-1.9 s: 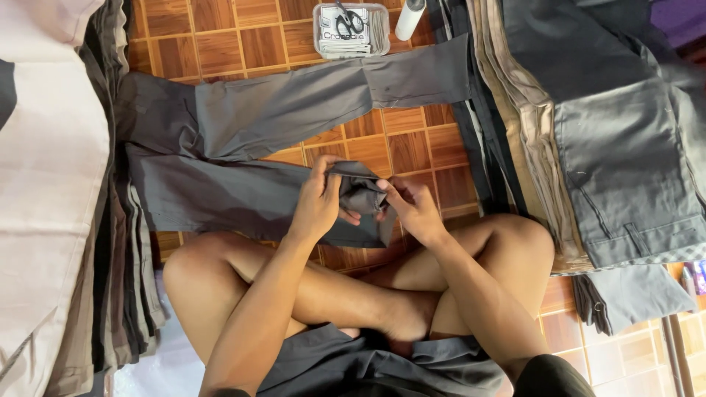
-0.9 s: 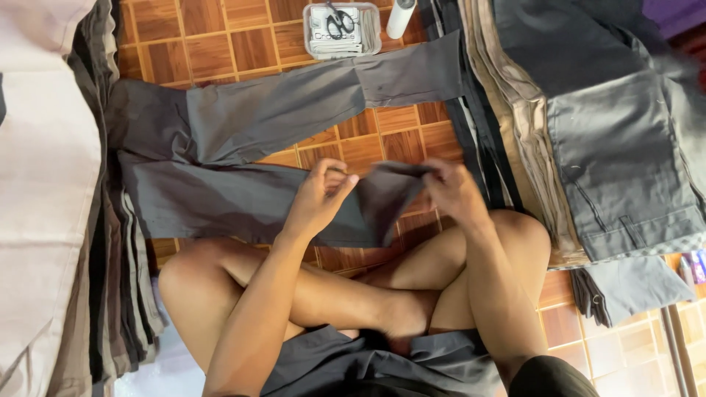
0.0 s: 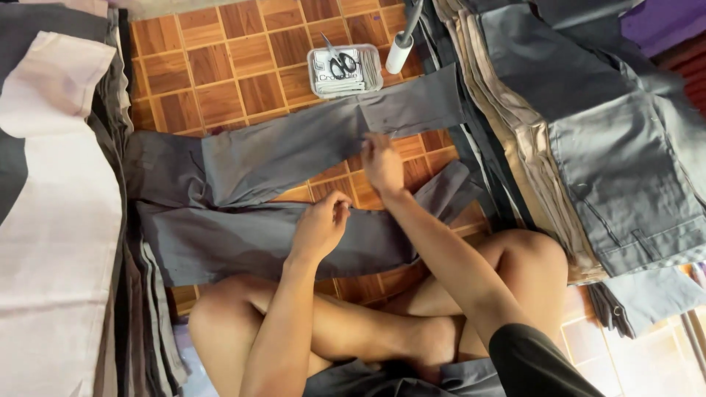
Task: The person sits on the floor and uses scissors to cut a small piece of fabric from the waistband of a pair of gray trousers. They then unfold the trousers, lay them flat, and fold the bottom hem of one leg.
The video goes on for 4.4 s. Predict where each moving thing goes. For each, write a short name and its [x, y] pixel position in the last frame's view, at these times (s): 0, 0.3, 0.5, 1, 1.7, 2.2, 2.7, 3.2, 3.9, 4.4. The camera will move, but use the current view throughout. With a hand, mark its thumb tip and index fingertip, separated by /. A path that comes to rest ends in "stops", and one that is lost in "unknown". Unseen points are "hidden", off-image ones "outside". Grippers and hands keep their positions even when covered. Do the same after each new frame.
gray trousers: [256, 218] [257, 223] [260, 222] [259, 222] [260, 222] [265, 226] [265, 228] [282, 222] [271, 229] [272, 236]
left hand: [347, 211]/[351, 210] [343, 209]/[347, 200] [332, 206]/[328, 181] [331, 214]/[321, 185] [333, 214]/[321, 184] [331, 218]/[322, 186] [320, 219]/[310, 205] [401, 165]/[396, 142] [356, 233]/[344, 227] [372, 223]/[350, 224]
right hand: [369, 144]/[367, 139] [392, 150]/[385, 143] [399, 170]/[398, 169] [348, 170]/[347, 166] [390, 168]/[391, 167] [405, 184]/[404, 182] [531, 236]/[541, 239] [538, 267]/[542, 260] [387, 210]/[390, 213] [383, 232]/[380, 203]

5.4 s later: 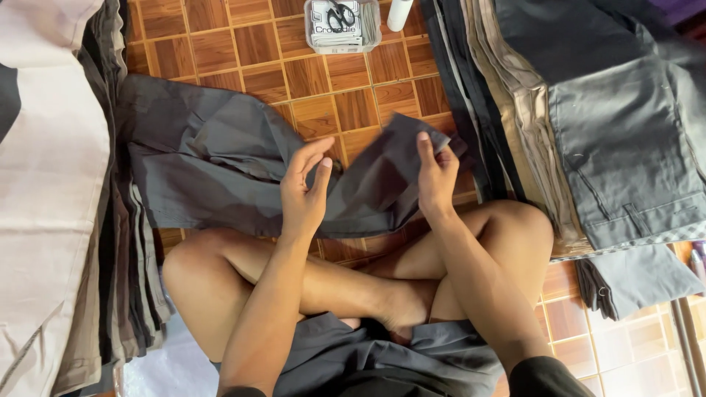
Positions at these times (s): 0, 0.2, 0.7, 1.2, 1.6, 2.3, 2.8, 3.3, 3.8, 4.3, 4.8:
left hand: [335, 162]/[333, 143] [372, 190]/[359, 151] [340, 166]/[346, 197] [352, 172]/[339, 199] [345, 166]/[335, 193] [326, 154]/[320, 181] [347, 177]/[365, 161] [350, 165]/[339, 176] [361, 176]/[358, 185] [374, 187]/[364, 198] [339, 166]/[336, 171]
right hand: [416, 139]/[411, 152] [393, 159]/[386, 163] [369, 178]/[382, 150] [397, 157]/[391, 165] [402, 150]/[393, 164] [404, 152]/[396, 144] [369, 177]/[374, 163] [381, 148]/[386, 164] [371, 172]/[365, 182] [369, 181]/[368, 184] [387, 161]/[378, 161]

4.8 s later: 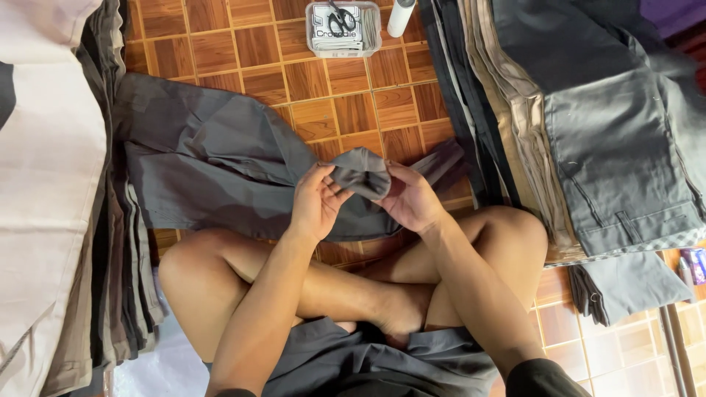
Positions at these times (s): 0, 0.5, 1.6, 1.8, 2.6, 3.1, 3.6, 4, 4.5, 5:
left hand: [338, 169]/[334, 175] [363, 184]/[361, 192] [372, 220]/[375, 213] [376, 217]/[375, 209] [339, 168]/[338, 192] [337, 170]/[346, 175] [360, 185]/[370, 149] [349, 179]/[359, 148] [373, 214]/[386, 202] [364, 200]/[366, 189]
right hand: [386, 165]/[377, 166] [368, 187]/[370, 185] [377, 185]/[381, 204] [379, 186]/[382, 205] [370, 210]/[344, 208] [401, 176]/[367, 171] [402, 169]/[393, 164] [400, 165]/[389, 151] [401, 164]/[407, 192] [401, 173]/[400, 187]

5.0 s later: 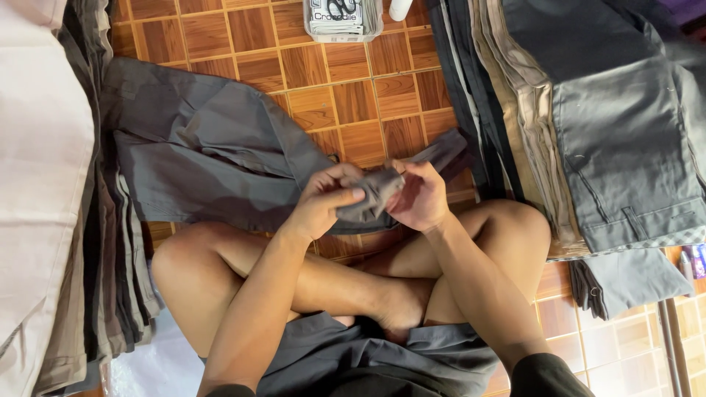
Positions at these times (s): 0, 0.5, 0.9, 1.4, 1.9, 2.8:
gray trousers: [239, 169] [239, 170] [247, 169] [242, 157] [258, 155] [248, 144]
left hand: [363, 194]/[365, 182] [350, 175]/[357, 164] [341, 194]/[347, 173] [304, 114]/[302, 102] [250, 161]/[252, 148] [325, 160]/[286, 122]
right hand: [402, 165]/[401, 180] [424, 158]/[407, 150] [544, 154]/[540, 130] [482, 91]/[477, 91] [427, 135]/[434, 123] [408, 139]/[420, 128]

